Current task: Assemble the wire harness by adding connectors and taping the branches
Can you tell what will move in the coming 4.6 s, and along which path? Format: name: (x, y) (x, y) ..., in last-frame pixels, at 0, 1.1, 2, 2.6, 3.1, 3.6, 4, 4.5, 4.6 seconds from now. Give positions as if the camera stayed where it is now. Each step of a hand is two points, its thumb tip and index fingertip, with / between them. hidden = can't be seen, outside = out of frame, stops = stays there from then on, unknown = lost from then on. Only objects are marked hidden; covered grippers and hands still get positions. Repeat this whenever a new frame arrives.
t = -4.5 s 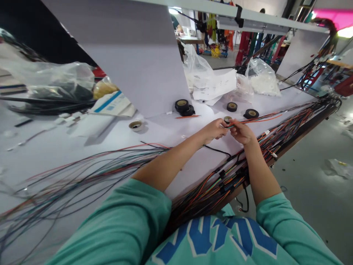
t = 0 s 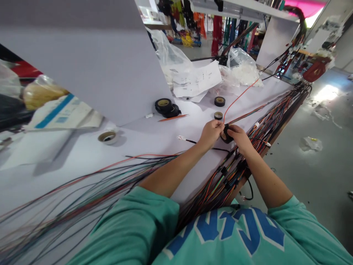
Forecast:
bundle of thin multicoloured wires: (222, 128) (220, 130) (221, 131) (221, 127) (219, 119) (218, 125) (204, 132) stops
large black tape roll: (226, 134) (221, 117) (232, 134) (227, 138) (232, 134) (242, 113) (248, 100) (235, 108) (235, 108)
left hand: (222, 127)/(223, 128) (223, 124)/(221, 129) (223, 124)/(226, 127) (229, 124)/(225, 126) (224, 118)/(220, 118) (223, 126)/(220, 123) (201, 138)/(203, 135) (194, 144)/(195, 143) (194, 142)/(195, 144)
right hand: (226, 131)/(225, 129) (222, 126)/(220, 119) (240, 119)/(231, 124) (221, 126)/(218, 127) (219, 124)/(220, 126) unknown

